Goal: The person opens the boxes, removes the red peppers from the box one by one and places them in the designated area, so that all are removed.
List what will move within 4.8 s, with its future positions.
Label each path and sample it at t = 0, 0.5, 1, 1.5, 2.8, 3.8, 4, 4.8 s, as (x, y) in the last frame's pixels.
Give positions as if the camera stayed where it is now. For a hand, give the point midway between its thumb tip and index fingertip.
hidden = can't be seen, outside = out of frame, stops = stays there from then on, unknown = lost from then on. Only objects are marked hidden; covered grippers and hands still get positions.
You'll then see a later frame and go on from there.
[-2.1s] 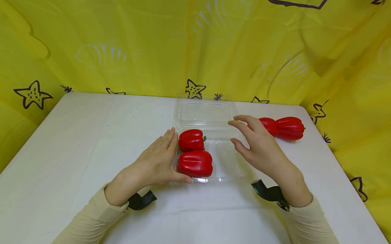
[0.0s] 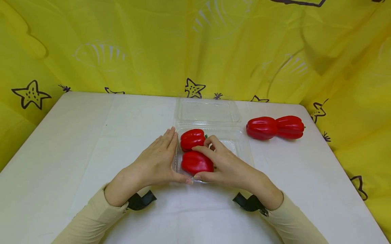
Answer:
large red bell pepper: (198, 163) (202, 163) (208, 161) (214, 158) (240, 140) (266, 133) (267, 134) (267, 141)
right hand: (197, 165) (199, 162) (204, 161) (209, 159) (240, 141) (266, 133) (267, 134) (265, 142)

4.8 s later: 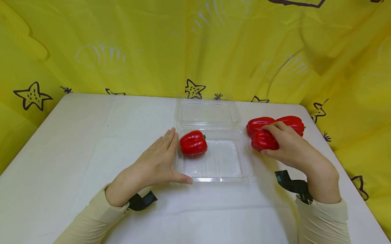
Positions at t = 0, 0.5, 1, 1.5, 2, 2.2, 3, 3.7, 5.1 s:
large red bell pepper: (268, 141) (266, 145) (265, 149) stops
right hand: (265, 142) (263, 145) (261, 150) (260, 151) (262, 149) (260, 146) (237, 139) (216, 137) (192, 149)

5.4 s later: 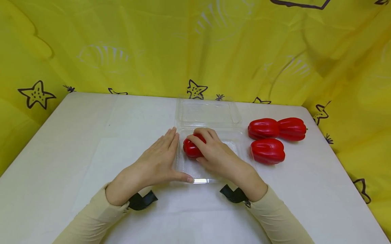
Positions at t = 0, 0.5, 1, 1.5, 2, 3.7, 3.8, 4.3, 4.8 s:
small red pepper with green stem: (196, 146) (198, 147) (198, 147) (204, 145) (212, 141) (255, 132) (258, 132) (270, 130) (282, 132)
right hand: (195, 149) (196, 150) (196, 150) (202, 147) (210, 144) (256, 135) (259, 134) (272, 133) (283, 133)

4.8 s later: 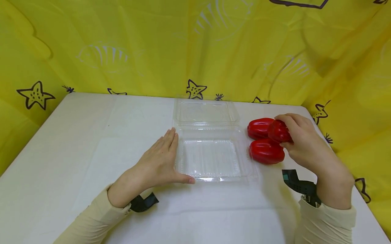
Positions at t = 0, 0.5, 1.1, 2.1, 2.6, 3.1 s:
small red pepper with green stem: (281, 131) (289, 133) (295, 139) (294, 144) (293, 147) hidden
right hand: (283, 133) (289, 134) (296, 140) (292, 145) (289, 149) unknown

